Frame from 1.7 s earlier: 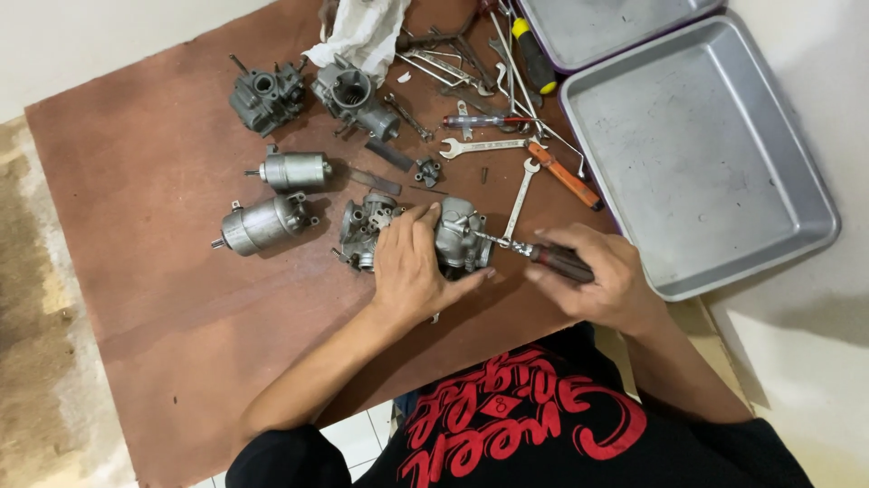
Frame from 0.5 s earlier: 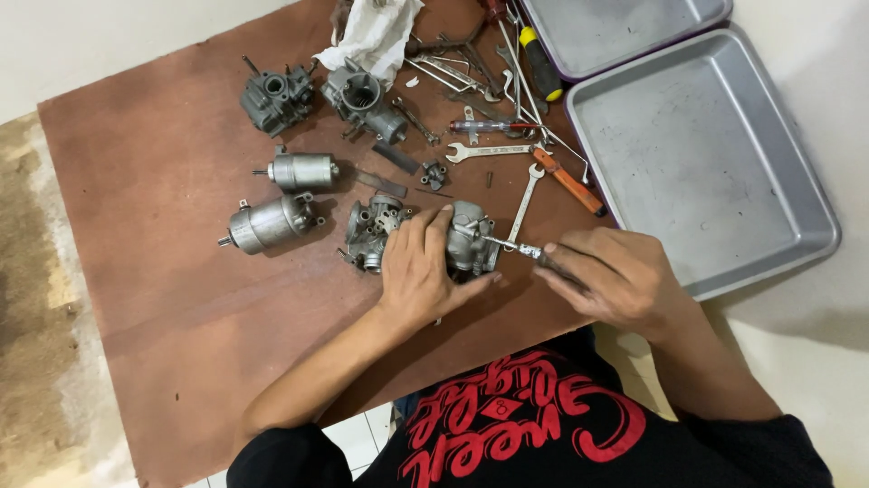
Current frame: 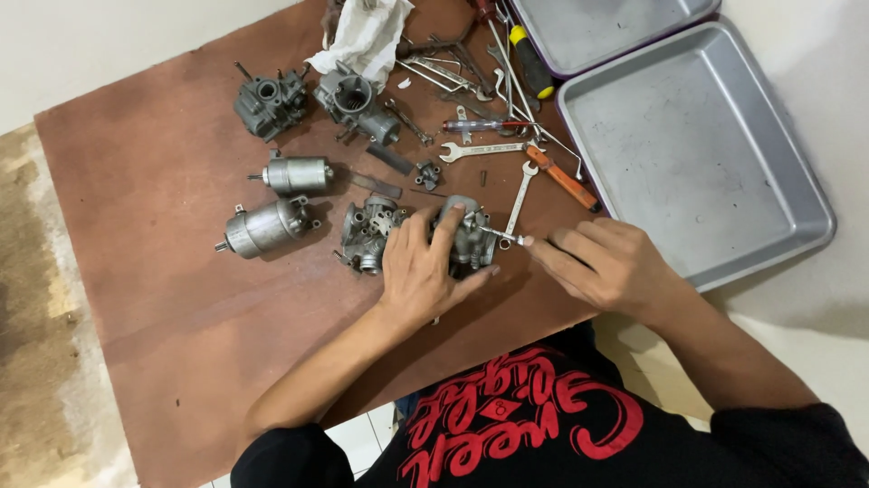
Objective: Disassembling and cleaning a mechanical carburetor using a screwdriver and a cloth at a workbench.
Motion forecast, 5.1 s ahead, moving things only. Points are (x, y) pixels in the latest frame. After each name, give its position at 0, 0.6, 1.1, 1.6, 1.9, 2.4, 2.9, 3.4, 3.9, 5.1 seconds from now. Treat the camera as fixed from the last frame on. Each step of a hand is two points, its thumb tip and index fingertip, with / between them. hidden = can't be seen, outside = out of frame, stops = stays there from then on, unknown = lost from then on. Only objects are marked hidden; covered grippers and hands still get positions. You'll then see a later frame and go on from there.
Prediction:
dark-handled screwdriver: (524, 241) (515, 242) (533, 256) (563, 237) (537, 235) (546, 238) (686, 165) (690, 71) (701, 70) (637, 131)
large carburetor with domed silver bowl: (462, 235) (460, 239) (462, 240) (475, 247) (484, 252) (489, 254) (589, 145) (637, 98) (634, 91) (617, 109)
gray carburetor with perforated face: (369, 232) (369, 232) (369, 232) (369, 232) (369, 232) (369, 232) (369, 232) (369, 232) (369, 232) (370, 213)
left hand: (489, 272)/(460, 205) (489, 273)/(461, 211) (486, 274)/(457, 214) (493, 274)/(471, 222) (500, 277)/(484, 229) (498, 285)/(487, 238) (338, 229)/(257, 172) (300, 200)/(272, 169) (328, 211)/(312, 187) (333, 217)/(332, 185)
right hand: (544, 253)/(535, 243) (546, 256)/(522, 243) (528, 260)/(523, 245) (543, 257)/(548, 237) (500, 271)/(518, 240) (500, 275)/(525, 242) (591, 185)/(659, 153) (629, 125)/(676, 84) (617, 115)/(655, 94) (627, 126)/(642, 120)

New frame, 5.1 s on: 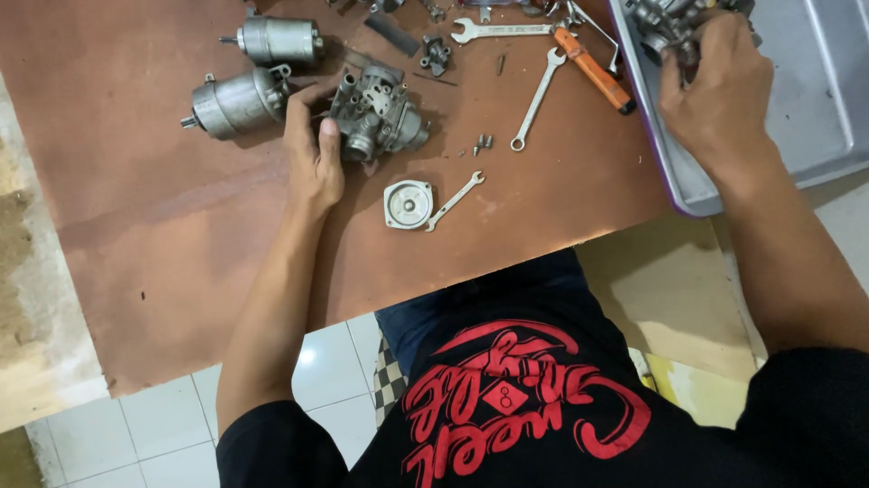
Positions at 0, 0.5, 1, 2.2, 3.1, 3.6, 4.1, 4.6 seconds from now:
dark-handled screwdriver: (688, 52) (692, 52) (696, 75) (433, 37) outside outside (652, 16) (782, 37)
large carburetor with domed silver bowl: (672, 19) (676, 29) (681, 37) (699, 15) stops
gray carburetor with perforated face: (376, 114) (369, 110) (368, 113) (355, 115) (352, 112) (358, 106) (373, 109) (371, 112)
left hand: (331, 120)/(332, 86) (329, 112)/(329, 80) (326, 110)/(325, 77) (343, 124)/(323, 81) stops
right hand: (677, 46)/(698, 37) (680, 46)/(699, 36) (684, 59)/(698, 46) (413, 63)/(413, 58) outside unknown

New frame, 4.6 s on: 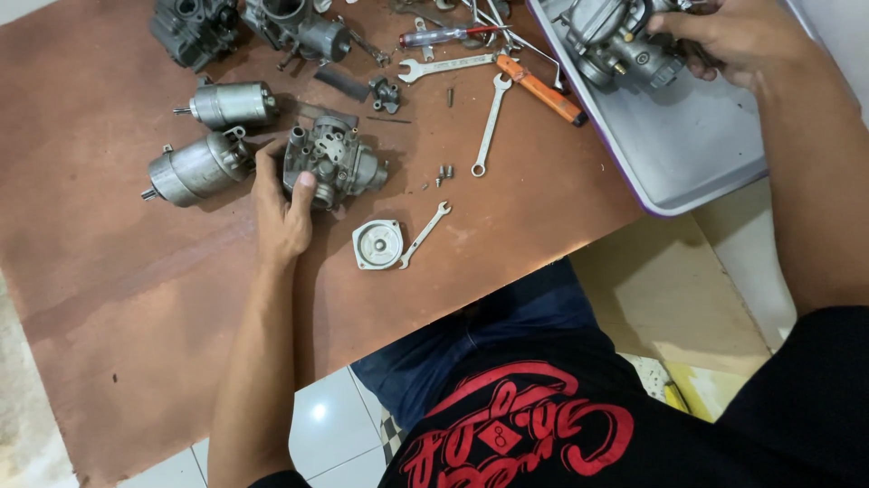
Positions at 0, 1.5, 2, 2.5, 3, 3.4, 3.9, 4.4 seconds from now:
dark-handled screwdriver: (697, 52) (649, 76) (755, 7) (734, 42) (733, 54) (736, 54) (730, 45) (724, 43)
large carburetor with domed silver bowl: (621, 41) (644, 19) (676, 13) (697, 18) (712, 14) (719, 14) (692, 10) (675, 10)
right hand: (656, 25)/(666, 33) (666, 15)/(643, 26) outside outside outside outside outside outside

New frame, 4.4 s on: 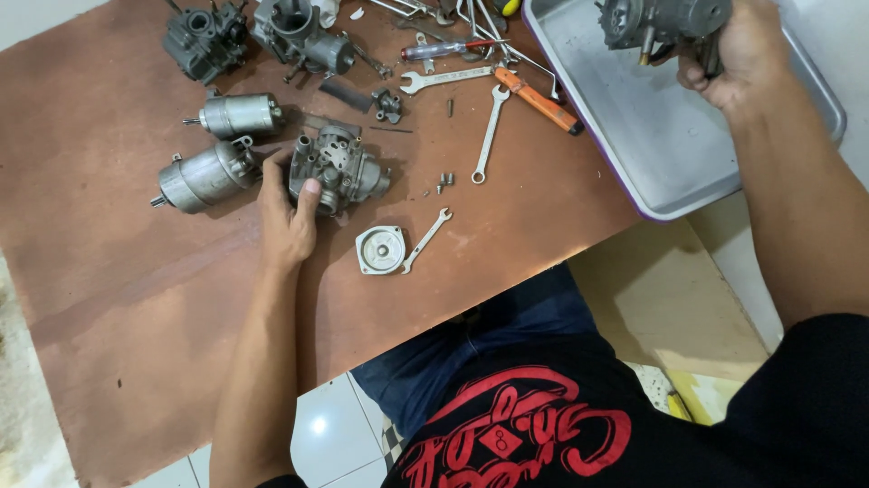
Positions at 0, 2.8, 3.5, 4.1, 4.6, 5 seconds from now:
dark-handled screwdriver: (711, 52) hidden (335, 5) (305, 0) (310, 7) (329, 26)
large carburetor with domed silver bowl: (661, 20) hidden outside stops
gray carburetor with perforated face: (338, 165) (368, 128) (380, 131) stops
gray carburetor with wide round throat: (300, 33) (300, 33) (253, 25) (217, 17) (190, 38) (217, 66)
left hand: (314, 181)/(299, 151) (338, 129)/(338, 119) (358, 135)/(347, 118) (360, 134)/(347, 116) stops

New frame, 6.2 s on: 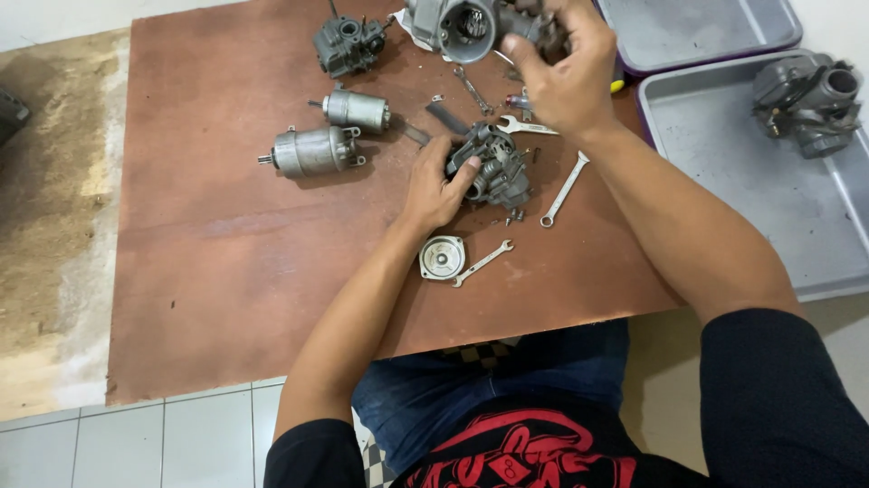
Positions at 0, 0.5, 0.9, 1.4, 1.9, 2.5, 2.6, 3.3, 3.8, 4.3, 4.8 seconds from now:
dark-handled screwdriver: (549, 34) (567, 27) (569, 23) (573, 18) (579, 14) (521, 38) (511, 41) (496, 51) (510, 50) (523, 55) (559, 144)
gray carburetor with wide round throat: (464, 24) (476, 25) (479, 22) (483, 19) (488, 17) (450, 55) (444, 60) (435, 61) (438, 70) stops
left hand: (473, 162)/(465, 145) (474, 161)/(466, 145) (473, 160)/(466, 145) (474, 159)/(466, 144) (474, 160)/(467, 143) (482, 163)/(471, 147) (483, 163)/(472, 146) (488, 162)/(477, 142) (487, 163)/(477, 143) (467, 149)/(474, 150) (456, 146)/(465, 156)
right hand: (508, 43)/(521, 10) (535, 16)/(537, 26) (537, 11)/(531, 18) (541, 9)/(534, 21) (547, 5)/(539, 8) (497, 48)/(497, 64) (487, 55)/(490, 69) (473, 60)/(475, 73) (489, 52)/(496, 62) (502, 67)/(497, 67) (530, 165)/(533, 148)

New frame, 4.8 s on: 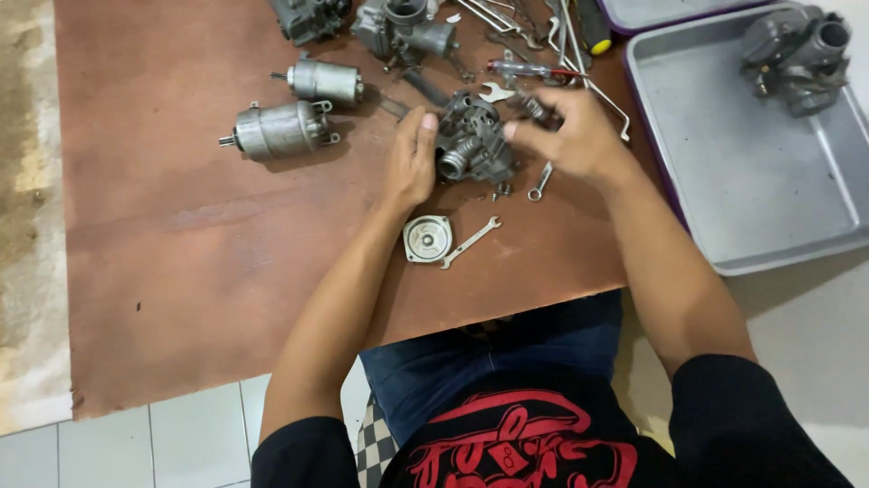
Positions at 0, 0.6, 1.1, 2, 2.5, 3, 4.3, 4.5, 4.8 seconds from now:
dark-handled screwdriver: (539, 111) (523, 136) (550, 141) (553, 144) (546, 116) (544, 118) (541, 119) (541, 121) (544, 110)
gray carburetor with perforated face: (474, 138) (469, 137) (486, 106) (492, 111) (482, 118) (479, 124) (477, 127) (475, 128) (479, 119)
left hand: (428, 119)/(439, 129) (409, 116)/(439, 120) (377, 116)/(429, 110) (395, 118)/(436, 124) (399, 120)/(433, 127) (403, 120)/(433, 128) (425, 121)/(428, 146) (425, 121)/(428, 145) (388, 117)/(431, 124)
right hand: (509, 137)/(511, 116) (485, 171)/(497, 119) (533, 100)/(531, 122) (534, 103)/(530, 125) (519, 122)/(518, 123) (512, 129)/(515, 127) (507, 130)/(517, 126) (505, 131)/(515, 126) (517, 123)/(517, 120)

